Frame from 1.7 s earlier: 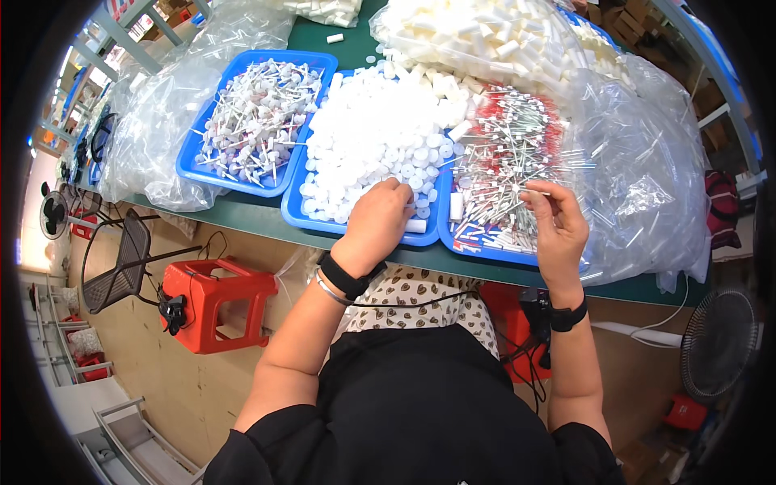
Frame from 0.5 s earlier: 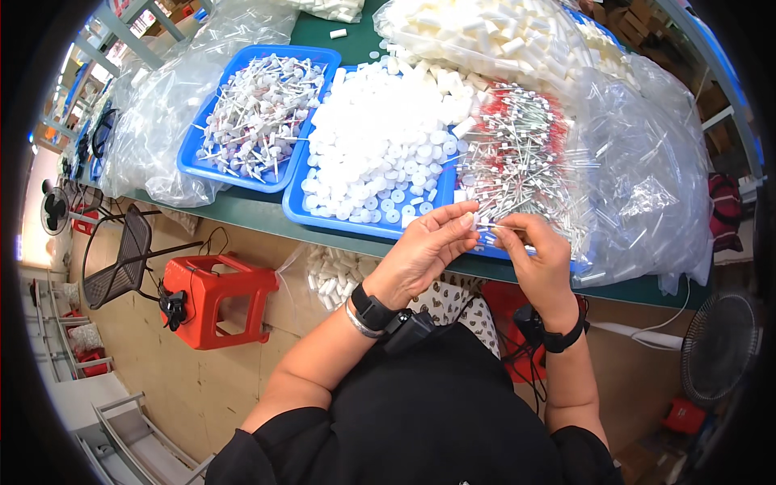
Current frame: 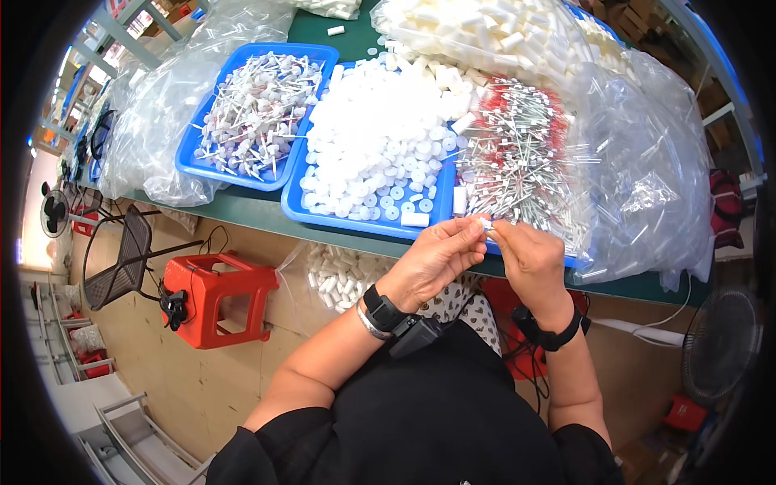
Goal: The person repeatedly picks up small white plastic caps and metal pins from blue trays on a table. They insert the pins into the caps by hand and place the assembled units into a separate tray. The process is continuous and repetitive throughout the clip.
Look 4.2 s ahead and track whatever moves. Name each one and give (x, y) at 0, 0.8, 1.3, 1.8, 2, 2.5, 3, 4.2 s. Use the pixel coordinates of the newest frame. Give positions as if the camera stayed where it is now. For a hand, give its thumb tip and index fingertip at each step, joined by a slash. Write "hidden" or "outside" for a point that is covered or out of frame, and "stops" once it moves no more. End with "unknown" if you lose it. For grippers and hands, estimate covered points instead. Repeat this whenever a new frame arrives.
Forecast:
white plastic cap: (485, 224) (459, 206) (463, 204) (465, 206) (479, 215) hidden hidden hidden
metal pin with white tip: (491, 228) (472, 217) (482, 217) (483, 218) (489, 221) hidden hidden hidden
left hand: (473, 224)/(488, 219) (450, 203)/(462, 200) (452, 200)/(463, 197) (452, 203)/(464, 197) (470, 215)/(478, 202) (338, 124)/(357, 112) (409, 201)/(414, 182) (414, 200)/(413, 189)
right hand: (497, 234)/(499, 227) (510, 230)/(515, 232) (506, 235)/(510, 228) (506, 230)/(508, 223) (501, 226)/(497, 227) (517, 211)/(512, 195) (516, 210)/(513, 201) (501, 213)/(494, 204)

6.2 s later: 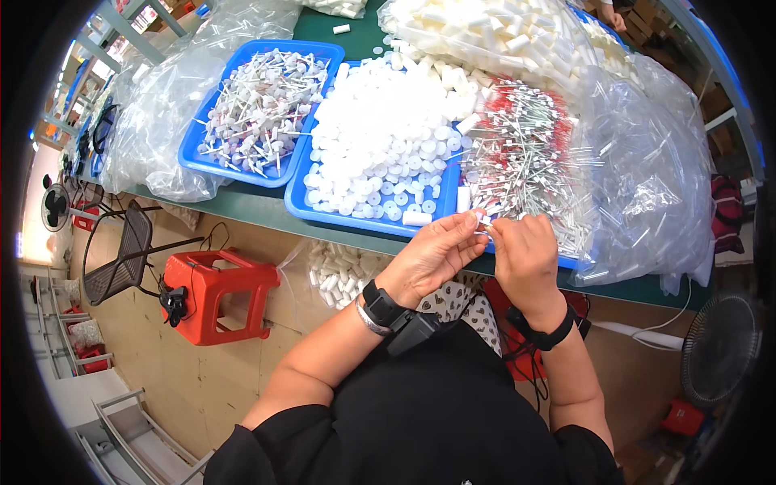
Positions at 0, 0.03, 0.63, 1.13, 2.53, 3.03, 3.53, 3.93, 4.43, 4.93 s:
white plastic cap: (483, 219) (484, 220) (438, 182) (445, 194) (474, 214) (460, 191) hidden hidden hidden hidden
metal pin with white tip: (489, 227) (490, 227) (451, 193) (458, 205) (483, 220) (466, 203) hidden hidden hidden hidden
left hand: (468, 218)/(483, 214) (469, 218)/(483, 214) (423, 179)/(437, 178) (432, 190)/(444, 186) (469, 216)/(480, 204) (440, 186)/(455, 181) (397, 168)/(395, 154) (411, 197)/(415, 187) (416, 196)/(421, 189) (429, 191)/(430, 179)
right hand: (496, 232)/(499, 229) (496, 232)/(498, 228) (500, 219)/(500, 216) (494, 220)/(497, 220) (490, 229)/(486, 225) (469, 212)/(463, 203) (520, 212)/(521, 204) (490, 215)/(483, 209) (512, 204)/(514, 191) (507, 214)/(514, 208)

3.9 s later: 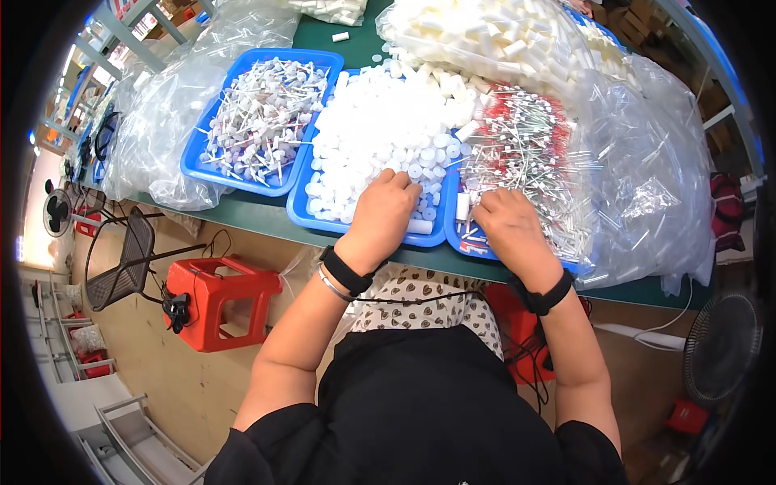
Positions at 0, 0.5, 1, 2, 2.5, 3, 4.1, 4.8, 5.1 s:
white plastic cap: hidden hidden hidden (475, 223) (482, 228) (455, 205) (451, 204) (468, 216) (472, 215)
metal pin with white tip: hidden (509, 204) (505, 216) (486, 230) (488, 233) (469, 217) (470, 217) (477, 222) (481, 222)
left hand: (410, 205)/(414, 195) (415, 203)/(421, 197) (428, 199)/(429, 186) (466, 220)/(477, 214) (472, 230)/(488, 227) (442, 203)/(455, 201) (438, 199)/(448, 195) (460, 221)/(472, 209) (460, 219)/(468, 208)
right hand: (489, 221)/(482, 216) (510, 210)/(512, 197) (506, 220)/(512, 214) (496, 241)/(500, 235) (491, 236)/(487, 244) (498, 240)/(501, 239) (494, 232)/(494, 224) (488, 229)/(483, 229) (490, 227)/(483, 221)

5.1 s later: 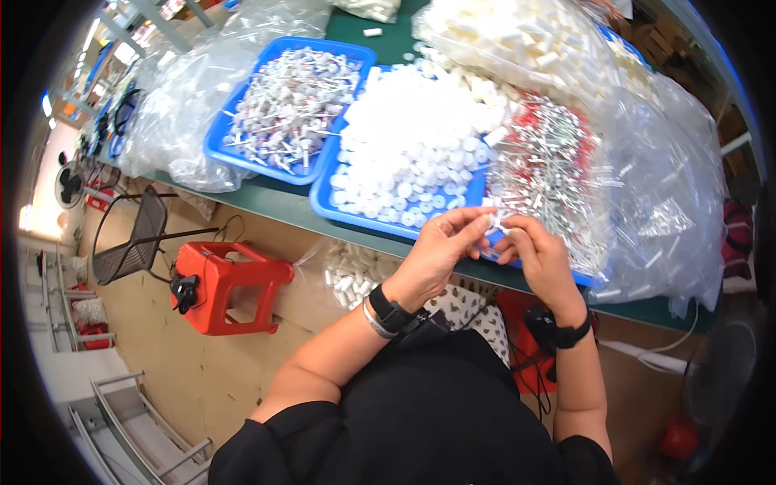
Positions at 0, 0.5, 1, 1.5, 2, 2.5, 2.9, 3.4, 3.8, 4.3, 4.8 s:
white plastic cap: hidden hidden hidden hidden hidden hidden hidden (474, 207) (506, 234) (509, 238) (511, 241)
metal pin with white tip: hidden hidden hidden hidden hidden hidden hidden (548, 217) (563, 225) (557, 232) (552, 249)
left hand: (484, 222)/(491, 212) (399, 166)/(403, 155) (541, 271)/(544, 258) (575, 219)/(570, 213) (546, 212)/(548, 213) (427, 197)/(429, 181) (423, 204)/(435, 196) (473, 205)/(475, 194) (495, 226)/(509, 225) (499, 232)/(512, 231) (499, 236)/(515, 233)
right hand: (512, 233)/(505, 227) (582, 258)/(584, 254) (581, 280)/(586, 280) (542, 283)/(562, 262) (532, 259)/(542, 246) (543, 228)/(539, 221) (549, 226)/(550, 223) (537, 231)/(542, 220) (556, 227)/(552, 224) (550, 235)/(547, 227) (541, 248)/(544, 238)

